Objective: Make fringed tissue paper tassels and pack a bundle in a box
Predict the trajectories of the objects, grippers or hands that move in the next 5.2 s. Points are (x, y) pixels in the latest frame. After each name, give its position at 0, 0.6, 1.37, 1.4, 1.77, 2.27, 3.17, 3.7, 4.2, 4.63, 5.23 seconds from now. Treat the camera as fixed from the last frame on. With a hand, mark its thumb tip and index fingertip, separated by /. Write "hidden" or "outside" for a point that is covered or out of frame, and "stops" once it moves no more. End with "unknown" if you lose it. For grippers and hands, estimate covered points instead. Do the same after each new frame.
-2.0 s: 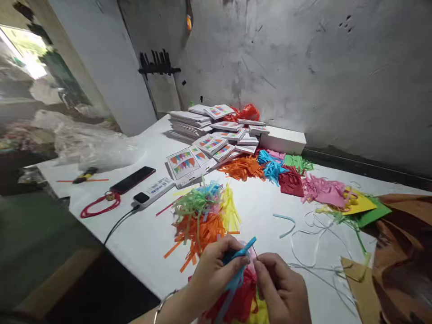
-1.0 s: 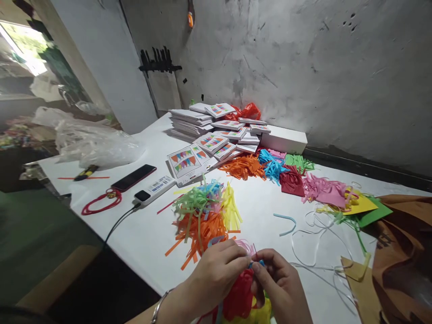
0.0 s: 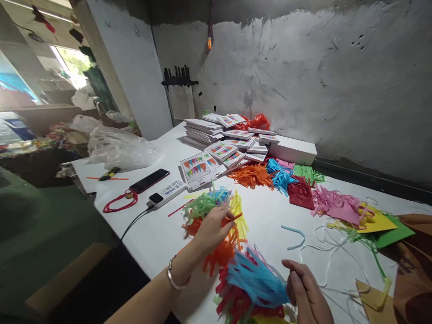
blue tissue tassel: (257, 279) (257, 279) (257, 279) (257, 279) (257, 279) (257, 279) (257, 279) (248, 318) (400, 270) hidden hidden
orange tissue tassel: (219, 250) (247, 280) (250, 281) (250, 281) (251, 278) (257, 275) (249, 285) (218, 286) (373, 248) (351, 228) (351, 228)
multicolored bunch of strung tassels: (246, 304) (246, 304) (246, 304) (246, 304) (246, 304) (246, 304) (246, 304) outside (381, 291) (343, 232) (343, 232)
white ribbon with threading needle: (327, 265) (327, 267) (327, 267) (327, 267) (327, 268) (328, 268) (332, 269) (234, 248) (253, 220) (270, 232) (270, 231)
left hand: (231, 222)/(233, 222) (256, 272)/(253, 270) (255, 270)/(254, 269) (254, 269)/(254, 268) (253, 271)/(260, 273) (255, 278)/(264, 275) (259, 259)/(254, 269) (220, 200)/(212, 207) (145, 174)/(140, 184) (249, 250)/(248, 260) unknown
right hand: (291, 268)/(281, 265) (265, 277)/(256, 267) (267, 278)/(258, 272) (267, 278)/(258, 272) (265, 275)/(260, 263) (265, 274)/(261, 264) (266, 283)/(260, 280) (257, 283)/(251, 288) (417, 260)/(403, 253) (250, 261)/(244, 254) unknown

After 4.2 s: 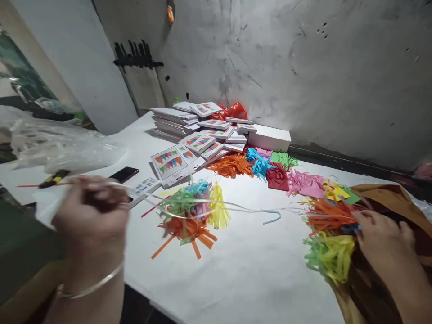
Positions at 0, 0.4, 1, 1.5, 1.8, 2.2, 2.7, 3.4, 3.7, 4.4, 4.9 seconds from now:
orange tissue tassel: (331, 216) (317, 203) stops
multicolored bunch of strung tassels: (332, 248) (299, 206) stops
yellow tissue tassel: (218, 207) (218, 207) (218, 207) (218, 207) (216, 206) (232, 229) (242, 247) stops
green tissue tassel: (181, 203) (181, 203) (181, 203) (181, 203) (181, 203) (181, 203) (202, 210) (231, 263) (227, 240) (224, 264) (227, 267)
white ribbon with threading needle: (229, 208) (247, 217) (248, 216) (248, 216) (249, 216) (263, 208) (253, 215) (256, 214) (261, 211) (257, 214) (255, 214)
left hand: (91, 174)/(87, 186) (226, 236)/(227, 245) unknown
right hand: (358, 219)/(350, 216) (229, 246)/(223, 240) unknown

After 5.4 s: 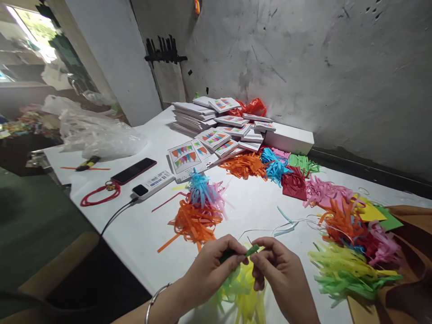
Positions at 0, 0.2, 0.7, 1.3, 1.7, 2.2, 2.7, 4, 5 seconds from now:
yellow tissue tassel: (250, 297) (250, 297) (250, 297) (267, 268) (250, 292) (237, 285) (238, 278) (240, 277) (248, 280)
green tissue tassel: (233, 281) (233, 287) (229, 280) (256, 311) stops
white ribbon with threading needle: (267, 230) (267, 231) (290, 273) (287, 260) (269, 242) (264, 242) (263, 241) (262, 240) hidden
left hand: (244, 256)/(244, 258) (244, 261)/(246, 266) outside (264, 244)/(264, 234) (255, 249)/(251, 243) (248, 254)/(237, 254) (246, 252)/(239, 261) (243, 255)/(245, 269) (220, 173)/(220, 171)
right hand: (250, 253)/(249, 250) (246, 257)/(244, 255) (332, 235)/(325, 236) (298, 240)/(288, 232) (274, 258)/(265, 255) (265, 263)/(256, 261) (259, 265)/(252, 264) (256, 260)/(254, 267) unknown

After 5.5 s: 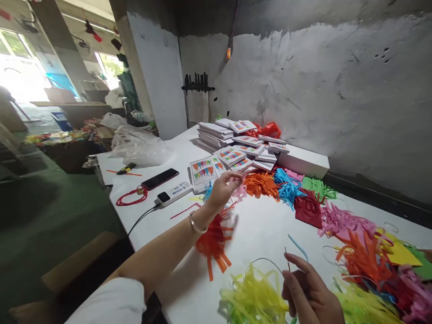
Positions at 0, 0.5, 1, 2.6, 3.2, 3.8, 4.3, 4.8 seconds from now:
pink tissue tassel: (238, 191) (248, 307) (249, 298) (256, 313) stops
red tissue tassel: (219, 225) (219, 225) (219, 225) (219, 225) (219, 225) (215, 188) (252, 265) (262, 261)
blue tissue tassel: (211, 193) (211, 193) (211, 193) (209, 194) (193, 183) (201, 192) (235, 263) (248, 267)
orange tissue tassel: (213, 243) (213, 243) (213, 243) (213, 243) (213, 243) (208, 220) (229, 293) (228, 262)
left hand: (245, 180)/(244, 180) (266, 268)/(258, 263) (269, 275)/(255, 266) (233, 197)/(235, 200) (204, 170)/(201, 168) (219, 176)/(216, 178) (256, 250)/(253, 248) (266, 260)/(252, 259)

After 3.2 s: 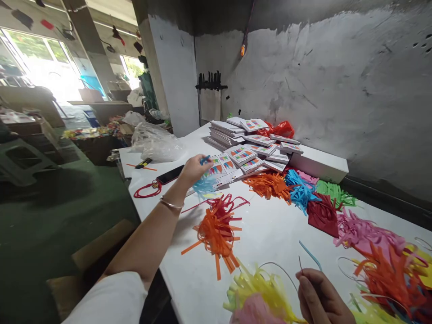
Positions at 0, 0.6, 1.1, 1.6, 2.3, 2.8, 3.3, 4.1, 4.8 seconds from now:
red tissue tassel: (223, 211) (226, 186) (266, 271) (278, 266) (277, 256) (276, 259) (268, 252) stops
blue tissue tassel: (205, 180) (214, 189) (242, 268) (254, 277) (262, 271) (268, 289) (223, 244) (236, 274) (247, 303)
orange tissue tassel: (217, 236) (219, 218) (239, 296) (238, 264) (227, 247) stops
white ribbon with threading needle: hidden hidden (286, 269) (289, 267) (282, 274) (291, 258) (300, 263) (284, 270) (295, 274)
left hand: (215, 167)/(212, 164) (231, 174)/(227, 175) (267, 254)/(263, 251) (278, 266)/(263, 262) (267, 268)/(265, 275) (263, 285)/(272, 296) (234, 235)/(238, 239) (251, 249)/(254, 255) (265, 266)/(272, 267)

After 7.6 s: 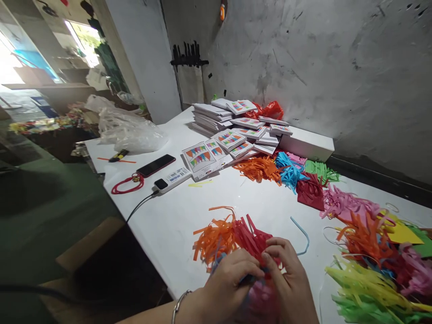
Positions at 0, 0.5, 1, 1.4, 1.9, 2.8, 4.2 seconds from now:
pink tissue tassel: (262, 300) (262, 300) (262, 300) (262, 300) (262, 300) hidden (225, 236)
red tissue tassel: (253, 238) (253, 238) (253, 238) (253, 238) (253, 238) (253, 238) (239, 212)
blue tissue tassel: (243, 282) (269, 300) (269, 300) (269, 300) (269, 300) (269, 300) (212, 220)
orange tissue tassel: (216, 238) (218, 247) (251, 286) (257, 281) (255, 284) (263, 288) (226, 206)
white ribbon with threading needle: (283, 244) (289, 241) (290, 246) (290, 250) (291, 256) hidden outside
left hand: (260, 281)/(269, 288) (220, 224)/(224, 225) (249, 278)/(259, 280) (261, 265)/(263, 254) (261, 261)/(262, 259) (256, 277)/(272, 279) (273, 268)/(282, 265)
right hand: (267, 253)/(265, 264) (288, 250)/(284, 254) (266, 275)/(261, 281) (276, 264)/(269, 266) (271, 269)/(261, 267) (272, 259)/(268, 269) unknown

